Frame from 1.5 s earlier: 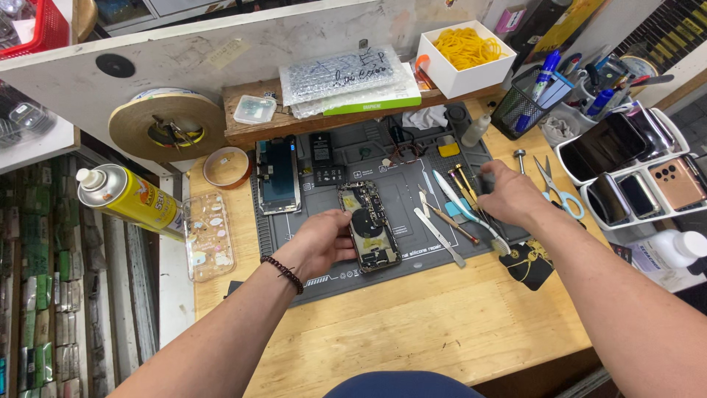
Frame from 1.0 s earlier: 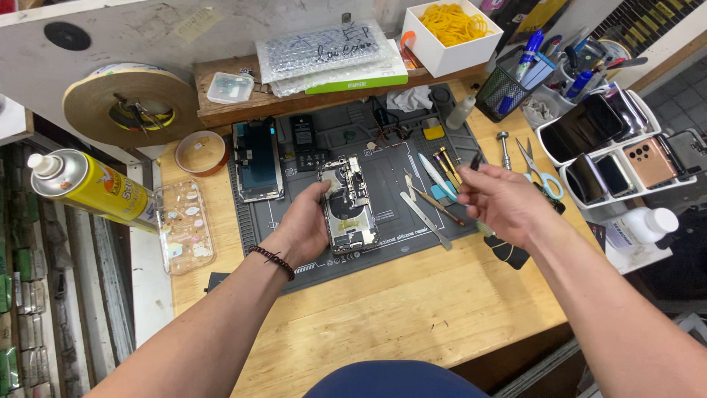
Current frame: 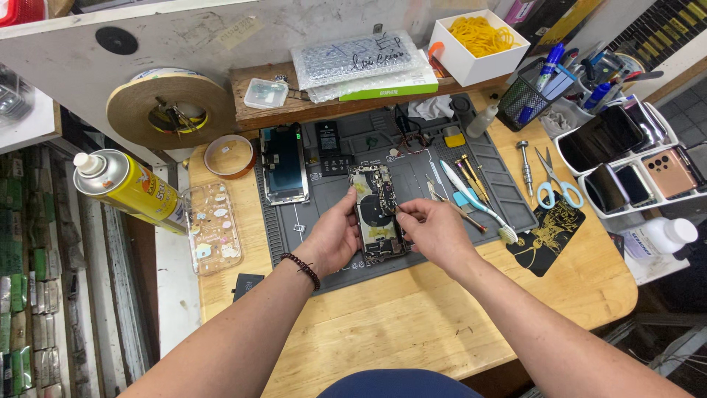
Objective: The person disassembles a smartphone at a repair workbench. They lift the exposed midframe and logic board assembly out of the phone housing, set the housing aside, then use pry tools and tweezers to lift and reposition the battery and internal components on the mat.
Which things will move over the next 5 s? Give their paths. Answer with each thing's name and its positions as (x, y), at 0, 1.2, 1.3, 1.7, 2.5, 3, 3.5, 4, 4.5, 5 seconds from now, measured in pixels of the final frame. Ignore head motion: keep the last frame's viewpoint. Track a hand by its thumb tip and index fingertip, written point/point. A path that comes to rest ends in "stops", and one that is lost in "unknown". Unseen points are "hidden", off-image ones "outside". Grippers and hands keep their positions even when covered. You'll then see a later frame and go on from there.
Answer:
black tweezers: (401, 211) (401, 222) (402, 223) (405, 224) (411, 217) (407, 213) (410, 205) (437, 196) (475, 192) (514, 189)
left hand: (352, 188)/(374, 199) (348, 193)/(371, 199) (348, 193)/(371, 198) (349, 193)/(372, 198) (350, 194)/(371, 200) (348, 196)/(369, 199) (349, 194)/(372, 200) (353, 196)/(373, 202) (356, 209)/(362, 210) (351, 215)/(348, 213)
right hand: (399, 216)/(397, 212) (395, 226)/(399, 223) (395, 225)/(400, 221) (400, 226)/(403, 224) (409, 220)/(411, 215) (404, 219)/(405, 215) (407, 210)/(406, 203) (429, 201)/(433, 196) (501, 178)/(515, 164) (389, 194)/(396, 186)

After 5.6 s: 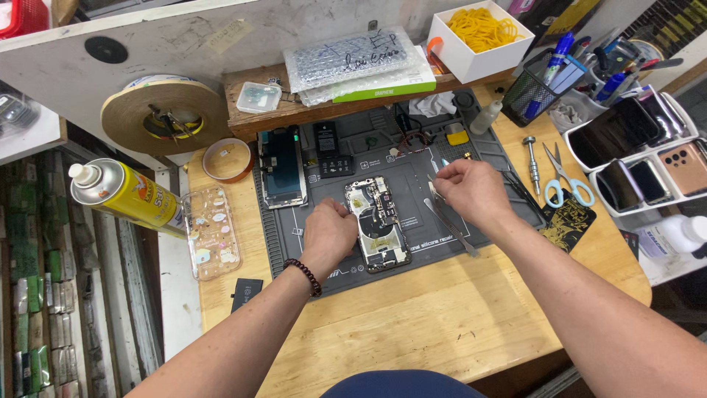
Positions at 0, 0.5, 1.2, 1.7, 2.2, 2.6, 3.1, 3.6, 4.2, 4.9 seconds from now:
brown precision screwdriver: hidden (451, 205) (458, 201) (426, 191) (448, 205) (462, 214) (478, 224) stops
small gold precision screwdriver: (468, 180) (468, 180) (468, 180) (468, 180) (468, 180) (468, 180) (468, 169) (473, 163) (411, 201) (396, 197)
left hand: (351, 218)/(345, 218) (355, 220)/(353, 218) (359, 222)/(351, 219) (398, 211)/(402, 201) (364, 228)/(355, 237) stops
right hand: (437, 183)/(440, 177) (471, 217)/(474, 208) (461, 204)/(462, 198) (408, 198)/(407, 195) (466, 205)/(478, 199) (471, 205)/(484, 196) (474, 178)/(480, 172) (472, 168)/(482, 161) (422, 192)/(426, 179) (415, 188)/(417, 176)

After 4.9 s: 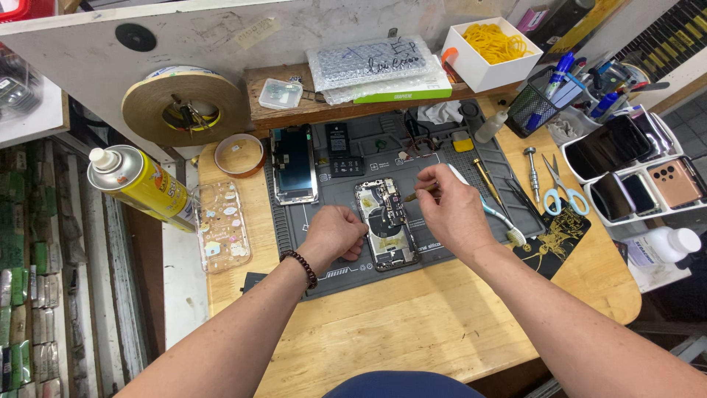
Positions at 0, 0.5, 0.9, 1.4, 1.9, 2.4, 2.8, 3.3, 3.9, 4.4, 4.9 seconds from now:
small gold precision screwdriver: (420, 192) (415, 193) (412, 194) (407, 195) (405, 191) (416, 193) (423, 193) (407, 209) (490, 206) (507, 201) (511, 206)
left hand: (365, 228)/(361, 235) (366, 228)/(362, 234) (366, 228)/(362, 234) (365, 228)/(361, 234) (364, 228)/(360, 235) (364, 225)/(362, 233) (373, 213)/(378, 209) (361, 210)/(363, 214) (400, 178)/(404, 175) (382, 168)/(383, 163) (347, 227)/(352, 231)
right hand: (420, 192)/(422, 180) (397, 187)/(406, 184) (400, 182)/(405, 179) (406, 187)/(406, 183) (405, 190)/(398, 183) (418, 192)/(410, 177) (427, 189)/(426, 177) (422, 200)/(418, 206) (492, 215)/(496, 216) (507, 210)/(513, 208) (514, 201)/(516, 196)

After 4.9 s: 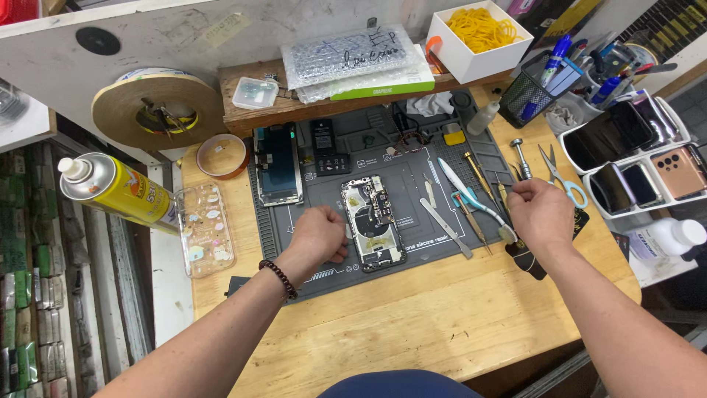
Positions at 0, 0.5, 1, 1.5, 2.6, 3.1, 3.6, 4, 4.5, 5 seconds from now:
black tweezers: (516, 175) (521, 179) (541, 155) (406, 225) (396, 234) (396, 232) (403, 228) (403, 223) (397, 227) (390, 230)
left hand: (340, 224)/(345, 228) (336, 225)/(343, 227) (336, 224)/(344, 227) (356, 230)/(346, 229) (356, 233)/(349, 221) (356, 234)/(350, 221) (352, 228)/(352, 221) (358, 196)/(362, 211) (361, 207)/(370, 216) (358, 210)/(367, 220)
right hand: (512, 193)/(514, 188) (517, 188)/(527, 180) (522, 168)/(544, 164) (410, 226)/(413, 223) (405, 233)/(410, 227) (406, 232)/(412, 228) (413, 227)/(416, 223) (408, 222)/(407, 219) (396, 225)/(403, 225) (389, 231)/(396, 230)

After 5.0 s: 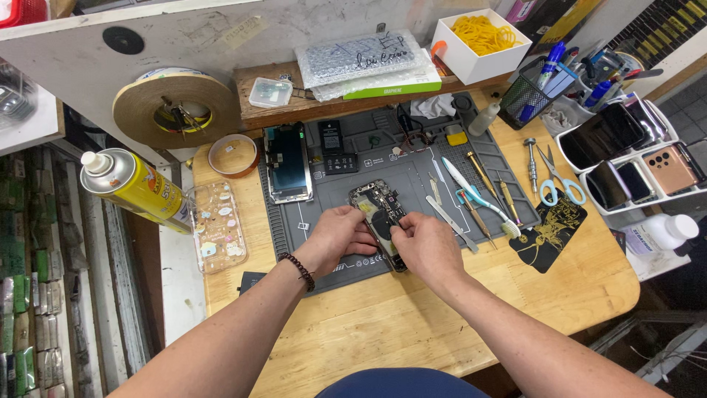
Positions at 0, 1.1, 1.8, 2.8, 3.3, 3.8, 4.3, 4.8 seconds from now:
opened smartphone housing with logic board: (383, 223) (383, 223) (383, 223) (392, 230) (392, 230) (392, 227) (378, 227) (362, 235)
black tweezers: (400, 222) (403, 223) (403, 222) (392, 196) (394, 197) (401, 193) (418, 196) (443, 187)
left hand: (363, 210)/(372, 220) (361, 212)/(370, 220) (361, 212)/(370, 222) (364, 218)/(375, 225) (365, 216)/(375, 224) (367, 216)/(380, 221) (363, 202)/(375, 206) (348, 201)/(359, 209)
right hand: (393, 229)/(400, 229) (396, 226)/(405, 229) (396, 225)/(405, 228) (387, 202)/(395, 195) (393, 203)/(397, 197) (398, 199)/(404, 194) (410, 200)/(416, 191) (443, 199)/(449, 195)

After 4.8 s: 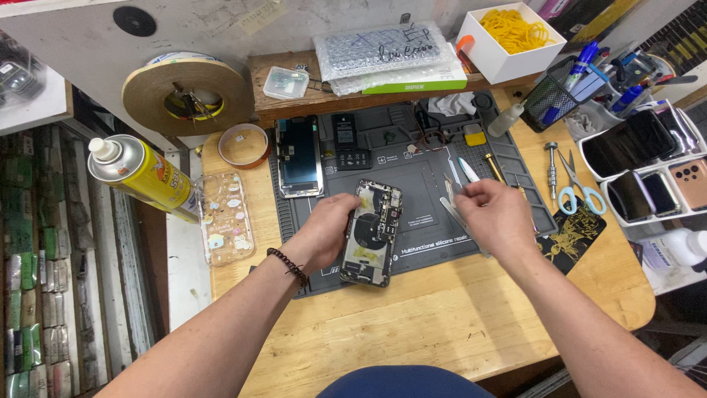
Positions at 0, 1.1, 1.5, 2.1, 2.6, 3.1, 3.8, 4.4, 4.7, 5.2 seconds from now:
opened smartphone housing with logic board: (371, 232) (379, 237) stops
black tweezers: (458, 189) hidden hidden hidden hidden (500, 228) (500, 228) (500, 228) (500, 228) hidden
flat metal pry tool: (452, 212) (442, 176) (418, 173) (430, 179) (430, 179) (429, 190) (425, 201) (427, 200) (421, 217) (434, 192)
right hand: (456, 201)/(463, 197) (436, 179)/(442, 179) (412, 172)/(415, 170) (412, 181)/(417, 179) (416, 181)/(422, 178) (408, 194)/(411, 193) (406, 205)/(406, 200) (410, 207)/(408, 201) (406, 220)/(404, 207) (417, 199)/(412, 197)

